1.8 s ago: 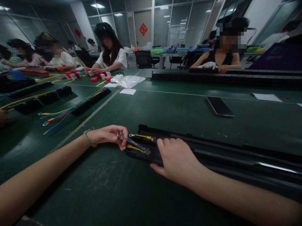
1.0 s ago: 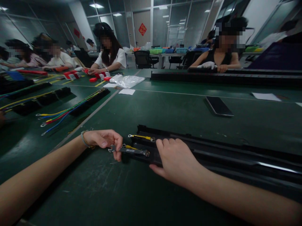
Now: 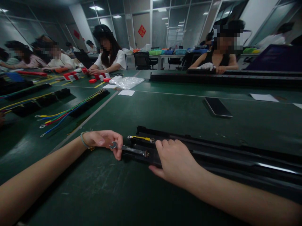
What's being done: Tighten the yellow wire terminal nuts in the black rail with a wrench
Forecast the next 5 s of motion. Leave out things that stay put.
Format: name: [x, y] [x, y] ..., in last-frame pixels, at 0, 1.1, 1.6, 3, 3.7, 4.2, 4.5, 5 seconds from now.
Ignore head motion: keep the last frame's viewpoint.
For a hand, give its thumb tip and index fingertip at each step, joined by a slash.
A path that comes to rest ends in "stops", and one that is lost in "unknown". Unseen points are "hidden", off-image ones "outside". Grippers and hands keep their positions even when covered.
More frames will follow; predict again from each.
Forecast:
left hand: [102, 145]/[120, 149] [109, 142]/[124, 144] [110, 143]/[124, 145] [119, 142]/[126, 146] stops

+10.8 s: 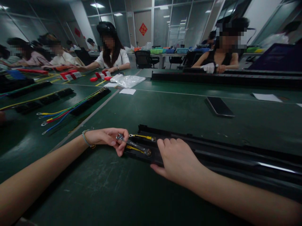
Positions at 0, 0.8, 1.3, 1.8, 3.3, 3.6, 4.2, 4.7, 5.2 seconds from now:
left hand: [117, 145]/[126, 141] [124, 134]/[129, 135] [120, 138]/[123, 139] [118, 139]/[121, 141] [111, 140]/[117, 140] [106, 143]/[115, 144] [116, 141]/[119, 138] [113, 145]/[116, 142] [118, 138]/[122, 135]

